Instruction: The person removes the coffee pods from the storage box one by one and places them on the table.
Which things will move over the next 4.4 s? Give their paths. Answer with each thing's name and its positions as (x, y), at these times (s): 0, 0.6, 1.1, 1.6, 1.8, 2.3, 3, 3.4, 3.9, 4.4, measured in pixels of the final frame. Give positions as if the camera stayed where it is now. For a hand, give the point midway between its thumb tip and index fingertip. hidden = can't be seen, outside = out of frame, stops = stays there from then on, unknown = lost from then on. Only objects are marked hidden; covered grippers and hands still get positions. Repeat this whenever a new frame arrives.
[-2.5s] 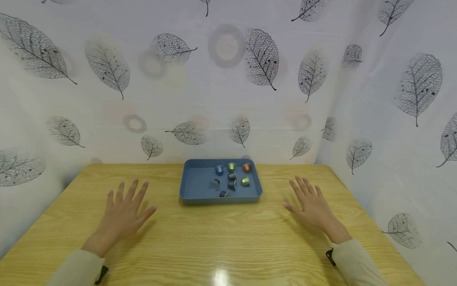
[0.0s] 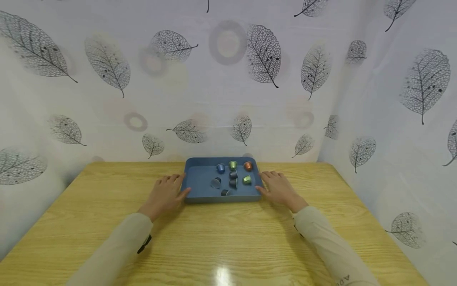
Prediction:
blue plastic tray: (222, 180) (222, 180) (222, 180) (222, 181) (222, 182) (222, 184) (222, 189) (222, 191) (222, 196) (222, 200)
left hand: (187, 182) (188, 184) (188, 185) (187, 186) (187, 187) (187, 190) (186, 196) (186, 199) (185, 204) (184, 209)

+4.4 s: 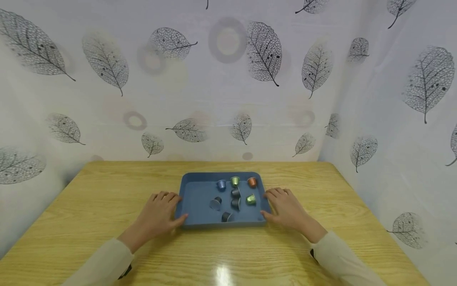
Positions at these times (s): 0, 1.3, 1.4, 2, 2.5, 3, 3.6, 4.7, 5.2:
left hand: (184, 208) (183, 213) (183, 213) (182, 205) stops
right hand: (262, 205) (262, 209) (262, 209) (260, 202) (253, 201) stops

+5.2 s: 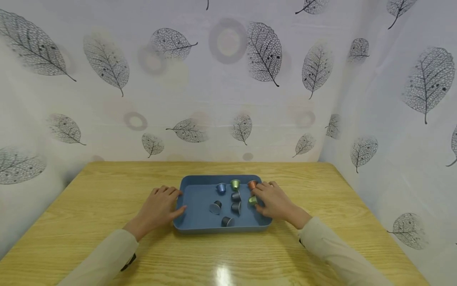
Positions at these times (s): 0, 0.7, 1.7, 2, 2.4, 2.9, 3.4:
green coffee pod: (253, 200) (259, 192) (273, 189) (275, 190) stops
right hand: (253, 202) (258, 192) (271, 188) (273, 190) (274, 191) stops

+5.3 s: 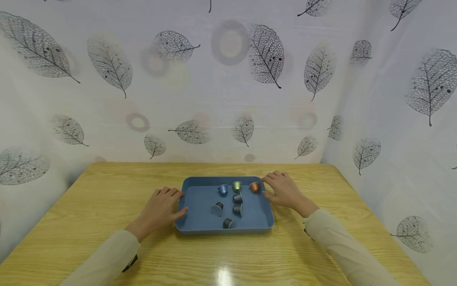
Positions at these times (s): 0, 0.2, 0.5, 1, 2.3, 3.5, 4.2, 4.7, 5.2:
orange coffee pod: (255, 188) (255, 188) (255, 188) (254, 188) (254, 188) (252, 188) (254, 186) (257, 183) (266, 181)
right hand: (262, 187) (259, 187) (257, 188) (255, 187) (251, 189) (251, 188) (253, 187) (256, 184) (264, 182)

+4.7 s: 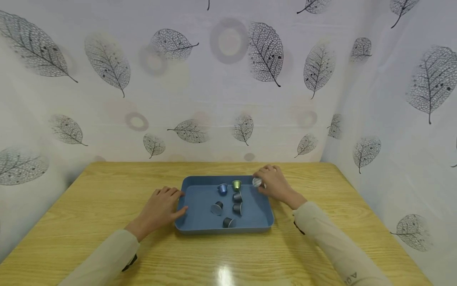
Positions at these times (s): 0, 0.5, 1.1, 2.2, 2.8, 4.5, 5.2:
orange coffee pod: (257, 182) (265, 180) (277, 180) (293, 187) (293, 190) stops
right hand: (255, 183) (263, 181) (275, 182) (291, 189) (292, 192) (285, 188) (271, 190)

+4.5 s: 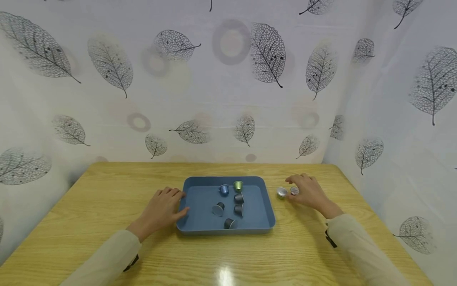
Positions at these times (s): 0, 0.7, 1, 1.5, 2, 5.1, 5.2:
black coffee pod: (239, 210) (239, 210) (239, 210) (239, 210) (239, 210) (255, 199) (258, 197)
right hand: (286, 189) (273, 191) (267, 192) (254, 201) (245, 209) (254, 201) (256, 200)

